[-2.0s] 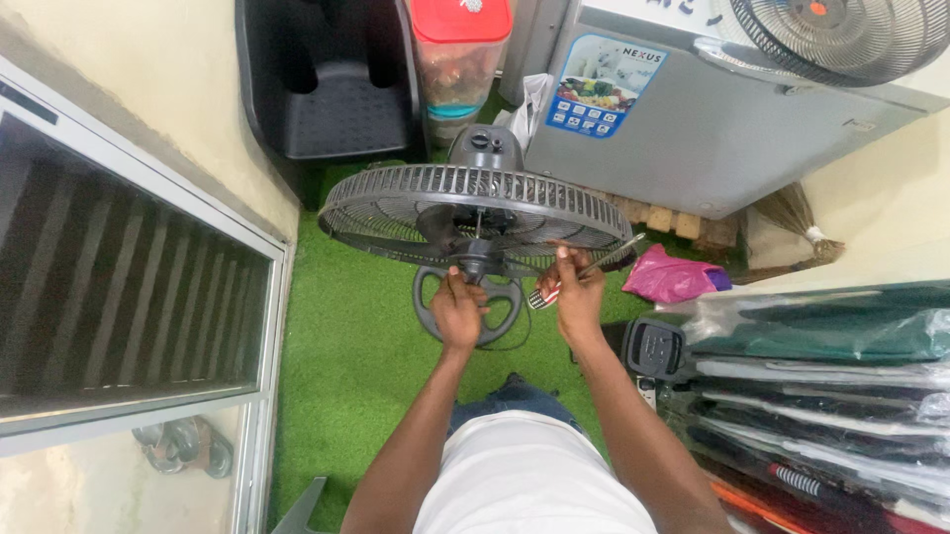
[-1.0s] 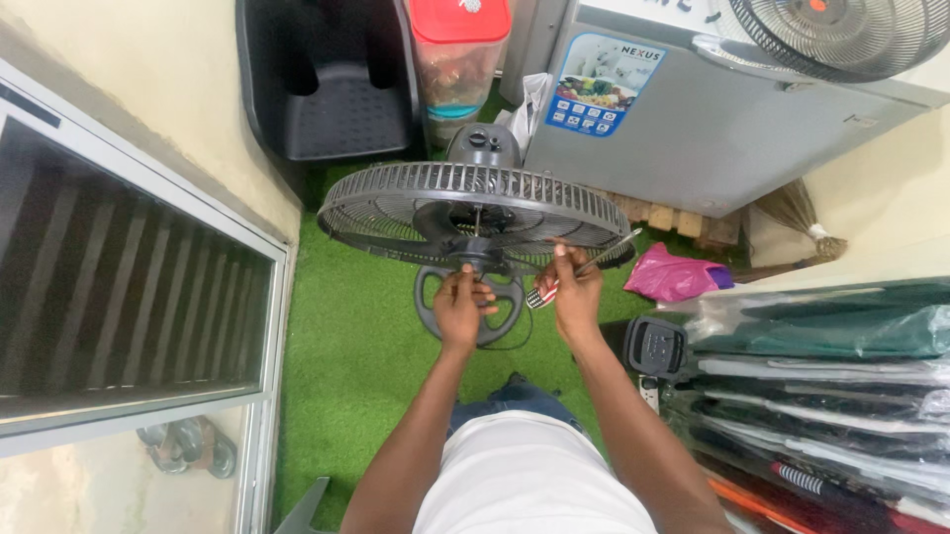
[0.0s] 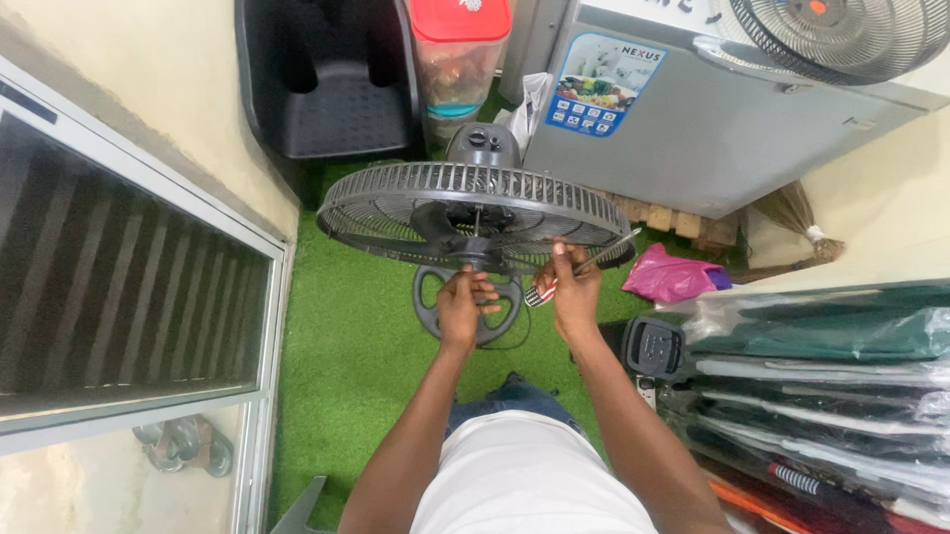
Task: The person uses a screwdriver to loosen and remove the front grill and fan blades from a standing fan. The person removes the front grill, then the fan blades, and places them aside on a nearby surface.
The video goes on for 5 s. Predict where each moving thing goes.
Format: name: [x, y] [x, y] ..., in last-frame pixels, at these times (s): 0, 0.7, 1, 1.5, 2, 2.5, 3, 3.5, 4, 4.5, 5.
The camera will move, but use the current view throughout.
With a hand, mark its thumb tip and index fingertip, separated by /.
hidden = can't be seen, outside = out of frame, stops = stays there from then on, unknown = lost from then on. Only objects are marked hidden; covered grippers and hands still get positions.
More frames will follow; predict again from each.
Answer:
left hand: [466, 270]/[484, 275] [477, 270]/[470, 278] [481, 270]/[467, 272] [463, 266]/[473, 277] [456, 268]/[464, 274] [462, 269]/[459, 267] [462, 272]/[461, 269] stops

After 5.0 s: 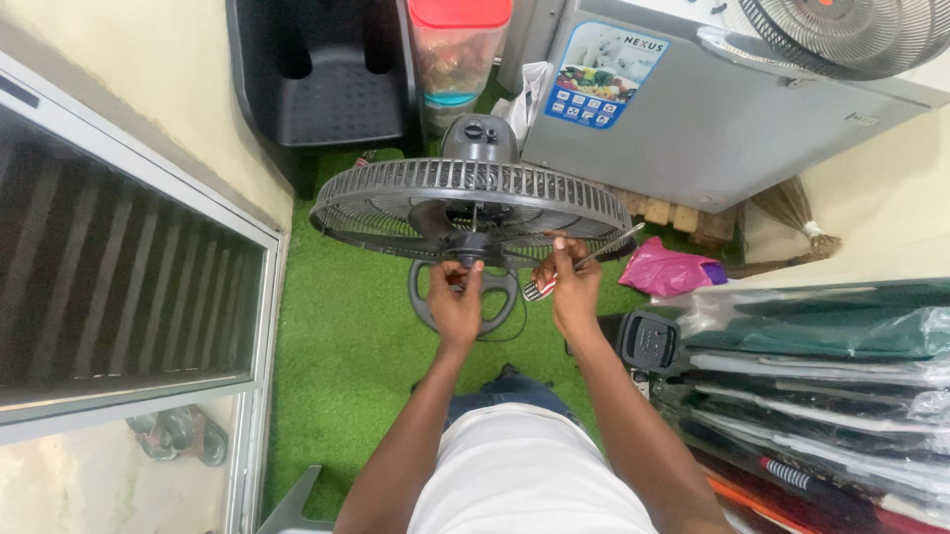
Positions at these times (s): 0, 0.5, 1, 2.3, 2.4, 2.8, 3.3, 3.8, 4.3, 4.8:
left hand: [478, 267]/[464, 270] [487, 282]/[470, 271] [483, 286]/[471, 272] [476, 264]/[475, 271] [484, 267]/[468, 265] [466, 265]/[467, 272] [478, 270]/[457, 267] [487, 273]/[462, 268] [478, 271]/[461, 266] [463, 268]/[448, 267]

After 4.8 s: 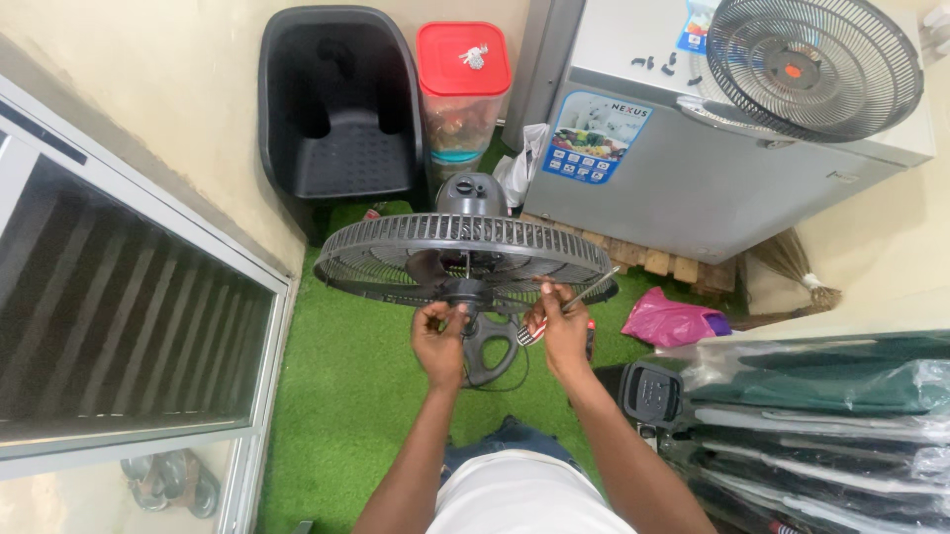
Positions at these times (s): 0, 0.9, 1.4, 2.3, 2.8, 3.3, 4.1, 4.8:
screwdriver with red and white handle: [568, 306] [567, 305] [568, 304] [570, 305] [569, 306] [572, 373] [673, 346] [728, 54]
small grey blade cap nut: [459, 310] [462, 314] [458, 312] [461, 317] [470, 335] [517, 348] [653, 312] [702, 54]
dark fan blade assembly: [466, 291] [466, 292] [467, 291] [469, 290] [468, 291] [488, 246] stops
left hand: [461, 309]/[447, 308] [472, 311]/[458, 310] [467, 313]/[454, 304] [474, 313]/[465, 307] [479, 331]/[473, 317] [504, 347]/[504, 330] [616, 337]/[621, 325] [716, 74]/[710, 74]
right hand: [544, 287]/[534, 283] [544, 287]/[533, 282] [545, 286]/[534, 282] [546, 286]/[536, 283] [545, 288]/[534, 283] [537, 361]/[534, 337] [640, 320]/[663, 292] [700, 56]/[721, 42]

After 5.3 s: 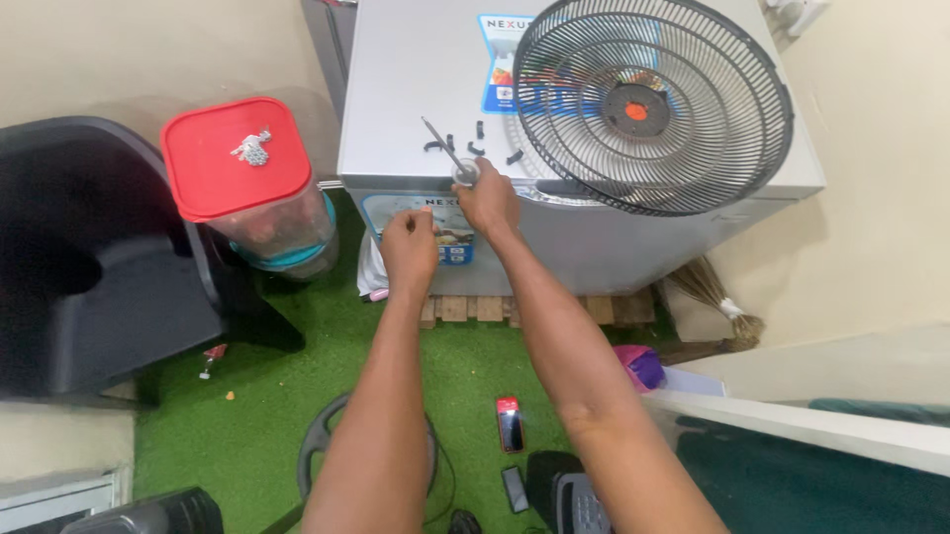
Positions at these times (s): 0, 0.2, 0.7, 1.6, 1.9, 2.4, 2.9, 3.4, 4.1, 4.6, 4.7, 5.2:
screwdriver with red and white handle: [460, 166] [472, 175] [496, 192] outside outside outside outside outside outside outside outside outside
small grey blade cap nut: [466, 174] [478, 174] [460, 208] stops
left hand: [425, 209]/[429, 222] [418, 214]/[421, 226] [431, 258]/[434, 270] outside outside outside outside outside outside outside outside outside
right hand: [454, 187]/[476, 160] [474, 188]/[492, 169] [494, 206]/[520, 173] outside outside outside outside outside outside outside outside outside

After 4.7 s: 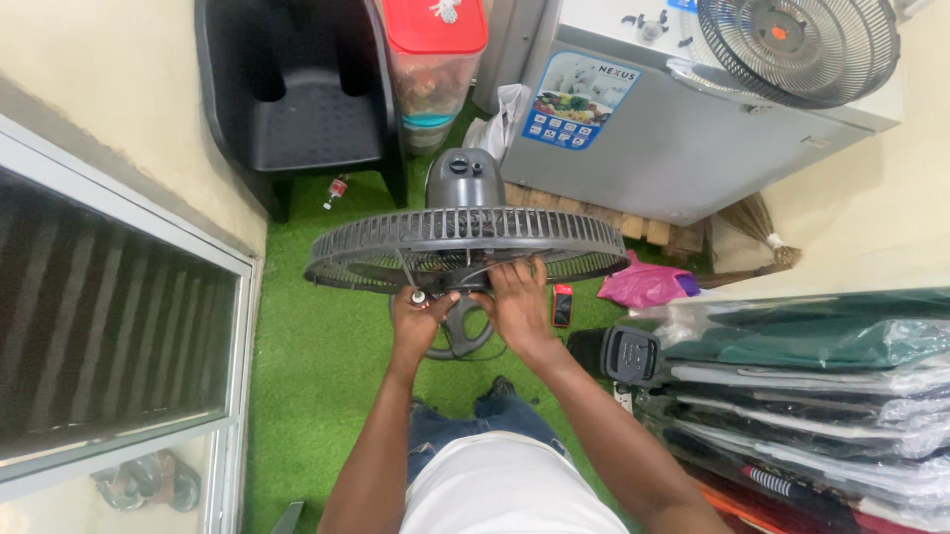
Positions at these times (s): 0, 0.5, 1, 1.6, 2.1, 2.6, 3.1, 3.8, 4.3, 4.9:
screwdriver with red and white handle: [416, 292] [419, 294] [420, 297] [424, 293] [426, 300] [411, 322] [429, 326] [447, 308] [436, 300] [430, 299]
left hand: [456, 296]/[445, 294] [458, 297]/[440, 295] [457, 299]/[440, 296] [461, 298]/[452, 292] [461, 300]/[447, 293] [440, 309]/[421, 305] [449, 309]/[447, 295] [454, 277]/[450, 292] [460, 275]/[455, 281] [463, 279]/[457, 285]
right hand: [474, 297]/[488, 262] [473, 299]/[490, 267] [473, 298]/[487, 269] [475, 295]/[491, 270] [474, 300]/[490, 274] [512, 289]/[502, 266] [482, 253]/[477, 252] [472, 265]/[463, 260] [457, 259]/[451, 249] [459, 255]/[453, 255]

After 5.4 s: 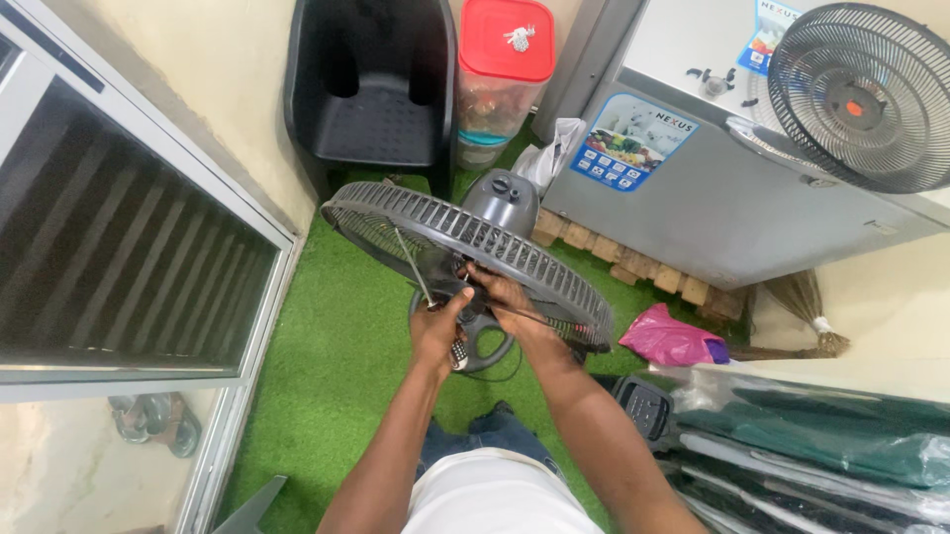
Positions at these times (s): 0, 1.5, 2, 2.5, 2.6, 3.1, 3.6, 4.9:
left hand: [470, 291]/[462, 293] [470, 293]/[463, 302] [471, 292]/[462, 299] [467, 287]/[457, 294] [466, 287]/[456, 293] [471, 294]/[457, 288] [479, 296]/[451, 288] [485, 302]/[433, 290]
right hand: [471, 267]/[466, 266] [473, 278]/[474, 260] [476, 282]/[473, 261] [524, 417]/[522, 388] [533, 400]/[520, 377] [490, 294]/[487, 280] [494, 290]/[485, 276] [463, 264]/[464, 259]

